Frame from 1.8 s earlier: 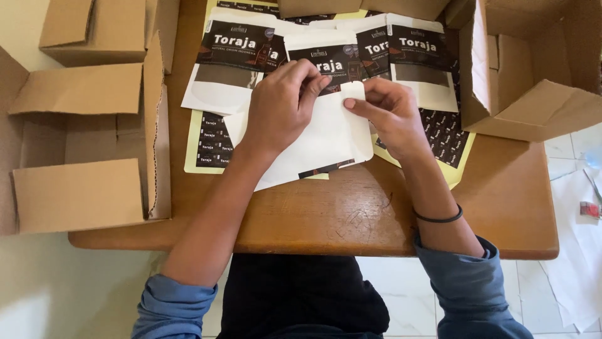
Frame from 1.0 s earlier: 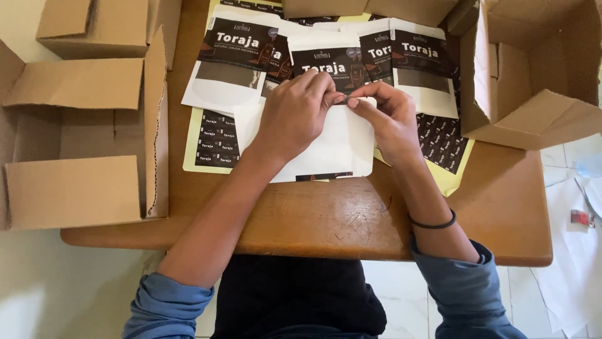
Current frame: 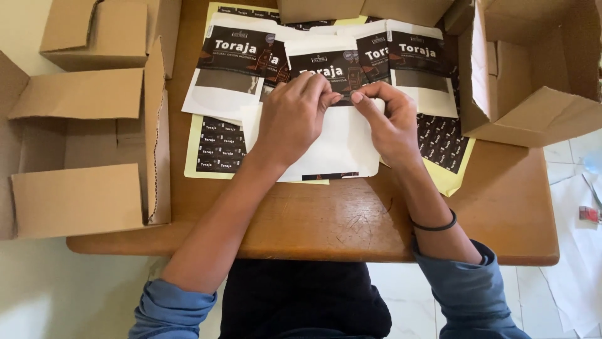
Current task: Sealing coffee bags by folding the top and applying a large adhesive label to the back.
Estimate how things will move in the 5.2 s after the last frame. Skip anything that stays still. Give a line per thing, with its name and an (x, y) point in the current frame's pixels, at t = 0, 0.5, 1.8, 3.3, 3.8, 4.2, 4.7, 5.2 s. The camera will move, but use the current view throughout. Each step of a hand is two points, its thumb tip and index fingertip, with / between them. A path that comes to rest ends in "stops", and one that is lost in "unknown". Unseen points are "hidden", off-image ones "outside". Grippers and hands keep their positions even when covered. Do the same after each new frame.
white coffee pouch with dark label: (312, 140) (315, 140) (325, 143) (326, 140) (318, 141) (320, 140) (314, 140) (309, 138)
left hand: (339, 94)/(326, 98) (341, 94)/(326, 96) (343, 95)/(323, 99) (339, 103)/(328, 101) (342, 103)/(325, 102) (349, 101)/(333, 101) (342, 99)/(330, 100) (340, 96)/(331, 99)
right hand: (355, 94)/(352, 97) (351, 96)/(352, 96) (349, 106)/(351, 103) (343, 109)/(342, 108) (348, 109)/(348, 104) (352, 109)/(353, 103) (356, 104)/(355, 101) (357, 103)/(357, 99)

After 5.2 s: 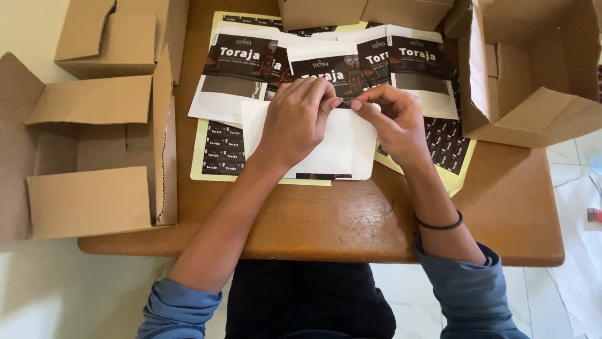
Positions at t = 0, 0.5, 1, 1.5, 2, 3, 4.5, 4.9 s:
white coffee pouch with dark label: (309, 140) (305, 143) (295, 139) (288, 138) (286, 132) (300, 133) (316, 138) (324, 138)

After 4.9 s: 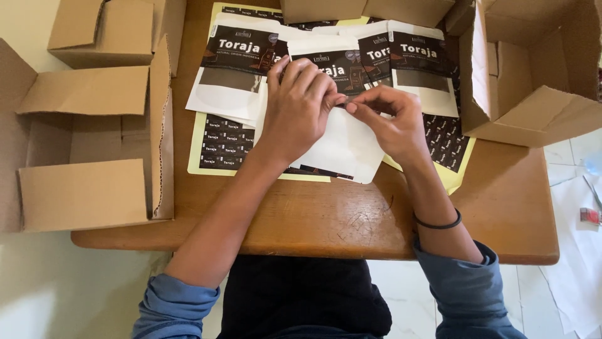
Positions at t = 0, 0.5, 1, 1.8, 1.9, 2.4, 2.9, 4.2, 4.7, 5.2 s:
white coffee pouch with dark label: (325, 133) (331, 145) (332, 149) (330, 148) (331, 147) (330, 145) (330, 144) (316, 140) (306, 137) (298, 134)
left hand: (342, 91)/(328, 95) (352, 105)/(332, 99) (340, 96)/(326, 96) (348, 105)/(324, 102) (344, 99)/(323, 105) (338, 112)/(325, 101) (338, 118)/(330, 100) (338, 103)/(327, 104) (346, 107)/(333, 102) (346, 110)/(333, 107)
right hand: (347, 106)/(350, 105) (349, 113)/(353, 118) (346, 120)/(349, 124) (345, 120)/(350, 123) (348, 118)/(350, 123) (347, 117)/(350, 121) (349, 116)/(351, 119) (349, 111)/(352, 114) stops

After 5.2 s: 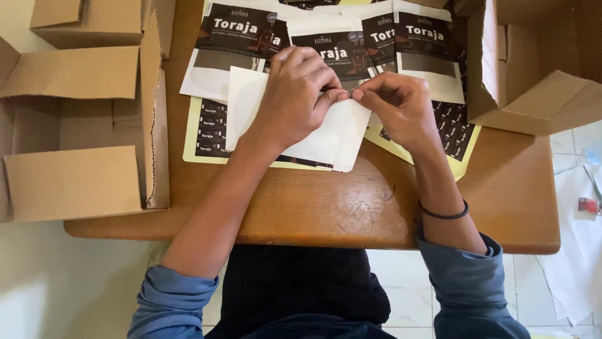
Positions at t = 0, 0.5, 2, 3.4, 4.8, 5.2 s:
white coffee pouch with dark label: (297, 121) (290, 120) (348, 74) (339, 68) (337, 98) (336, 125)
left hand: (349, 95)/(335, 92) (343, 88)/(334, 91) (313, 53)/(311, 59) (334, 77)/(327, 64) (338, 69)/(323, 53) (323, 106)/(318, 68)
right hand: (354, 92)/(356, 100) (354, 95)/(353, 100) (387, 64)/(386, 79) (380, 69)/(380, 75) (378, 71)/(376, 74) (368, 88)/(366, 94)

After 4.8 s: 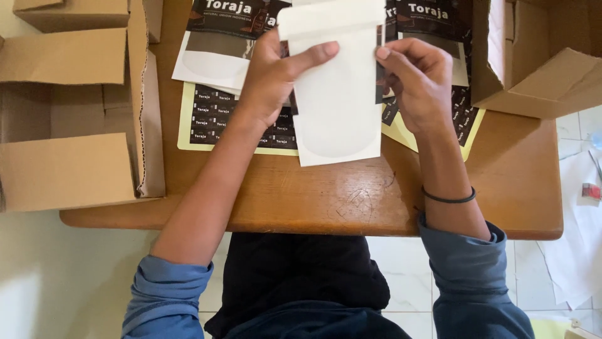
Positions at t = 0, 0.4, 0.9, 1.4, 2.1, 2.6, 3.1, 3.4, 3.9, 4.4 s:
white coffee pouch with dark label: (335, 81) (334, 110) (340, 137) (338, 134) (329, 122) (333, 123) (331, 127) stops
left hand: (335, 49)/(320, 33) (320, 89)/(315, 50) (338, 77)/(328, 85) (333, 68)/(319, 78) (324, 56)/(311, 73) (326, 83)/(314, 91) (333, 88)/(318, 93) (339, 92)/(323, 94) (348, 93)/(334, 91) (347, 89)/(337, 90)
right hand: (378, 52)/(376, 55) (368, 70)/(366, 77) (338, 85)/(339, 85) (344, 80)/(353, 91) (353, 75)/(370, 87) (361, 64)/(373, 81) (362, 65)/(380, 87) (359, 66)/(374, 84) (359, 66)/(371, 82) (353, 68)/(369, 85)

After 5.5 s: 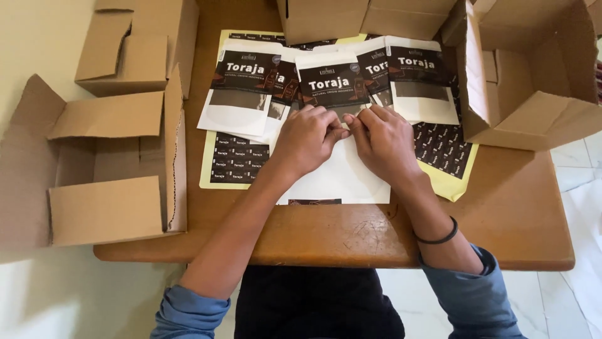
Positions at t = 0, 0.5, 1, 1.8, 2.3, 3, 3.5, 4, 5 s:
white coffee pouch with dark label: (329, 166) (330, 161) (331, 159) (334, 156) (336, 159) (347, 160) (356, 159) stops
left hand: (347, 132)/(338, 131) (341, 127)/(333, 128) (339, 116)/(328, 122) (335, 112)/(323, 118) stops
right hand: (350, 117)/(362, 132) (353, 115)/(367, 128) (358, 110)/(370, 126) (362, 106)/(375, 124) (351, 117)/(362, 123) (355, 113)/(365, 124) (355, 112)/(364, 122) (350, 115)/(361, 121) (351, 116)/(362, 125)

